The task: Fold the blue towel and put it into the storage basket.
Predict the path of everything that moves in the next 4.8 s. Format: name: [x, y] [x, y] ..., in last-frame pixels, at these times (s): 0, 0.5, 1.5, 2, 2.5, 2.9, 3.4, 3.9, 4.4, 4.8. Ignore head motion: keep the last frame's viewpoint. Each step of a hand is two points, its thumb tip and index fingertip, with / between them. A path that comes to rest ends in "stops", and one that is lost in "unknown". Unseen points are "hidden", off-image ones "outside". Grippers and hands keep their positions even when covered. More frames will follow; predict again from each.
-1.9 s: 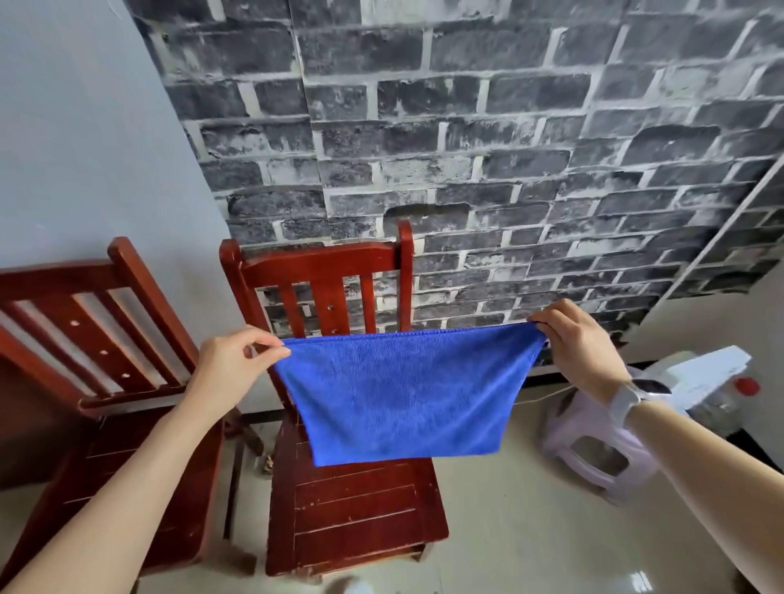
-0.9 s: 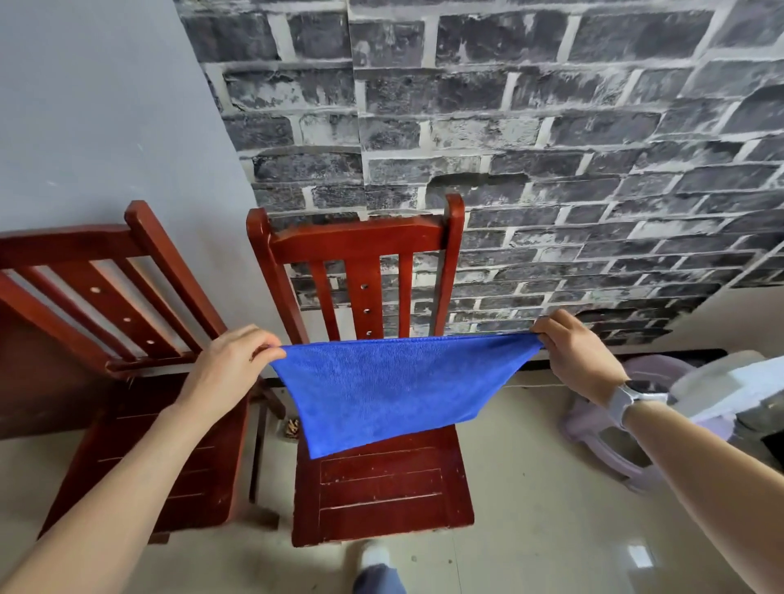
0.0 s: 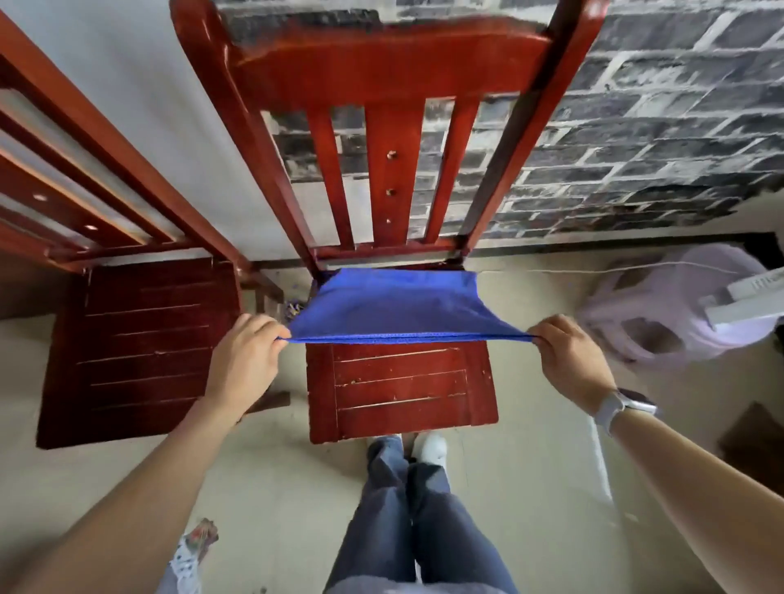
blue towel: [402, 309] [404, 372] [413, 235] [412, 367] [412, 357] [412, 346] stops
left hand: [278, 344]/[283, 341] [313, 437]/[317, 438] [266, 239]/[267, 231] [317, 424]/[320, 422] [326, 379]/[331, 377] [330, 319]/[336, 317] [327, 307]/[330, 306] [380, 330]/[382, 310] [350, 317]/[337, 298] [404, 364]/[400, 341]
right hand: [540, 339]/[531, 335] [511, 429]/[500, 434] [584, 216]/[571, 210] [523, 408]/[507, 408] [514, 381]/[501, 381] [498, 316]/[492, 313] [490, 303]/[485, 302] [438, 328]/[430, 308] [492, 320]/[501, 305] [483, 334]/[484, 340]

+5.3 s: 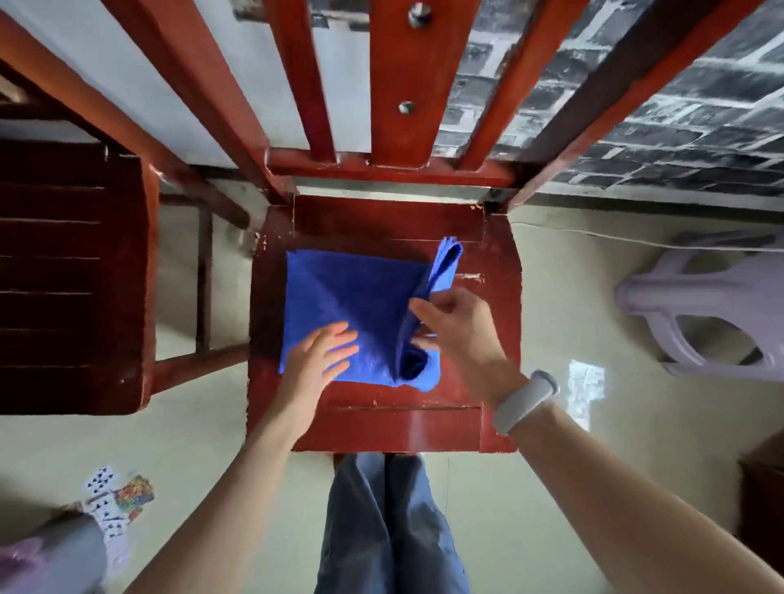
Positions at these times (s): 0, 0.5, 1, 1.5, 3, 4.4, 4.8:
blue towel: [368, 318] [350, 318] [343, 319] [335, 325] [366, 298] [364, 294] [363, 291]
left hand: [340, 325]/[351, 326] [326, 348]/[332, 336] [327, 352]/[315, 342] [293, 352]/[282, 350] [323, 320]/[312, 315] [369, 373]/[362, 337] [367, 368]/[359, 336]
right hand: [409, 305]/[417, 317] [358, 256]/[360, 230] [357, 257]/[358, 245] [309, 254]/[309, 229] [432, 313]/[423, 316] [465, 336]/[461, 324] [441, 332]/[438, 335]

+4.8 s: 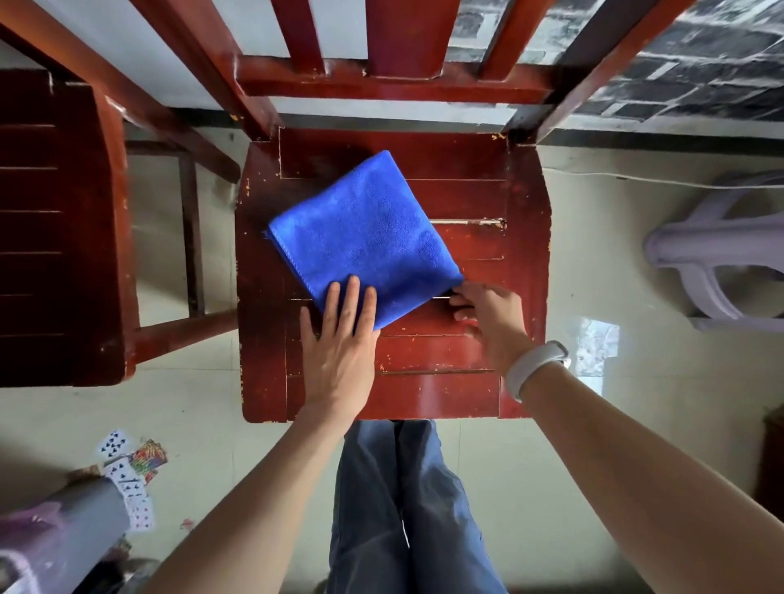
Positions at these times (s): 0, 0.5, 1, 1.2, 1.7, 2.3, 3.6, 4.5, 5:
blue towel: [365, 242] [363, 248] [363, 248] [363, 248] [356, 252] [371, 257] hidden outside outside
left hand: [372, 330]/[362, 294] [381, 333]/[364, 293] [361, 291]/[334, 245] [343, 271]/[322, 224] [294, 223]/[289, 207] [284, 256]/[285, 240] unknown
right hand: [456, 287]/[453, 290] [492, 274]/[478, 264] [397, 269]/[387, 226] [389, 252]/[379, 213] [401, 227]/[411, 186] [433, 241]/[449, 237] unknown

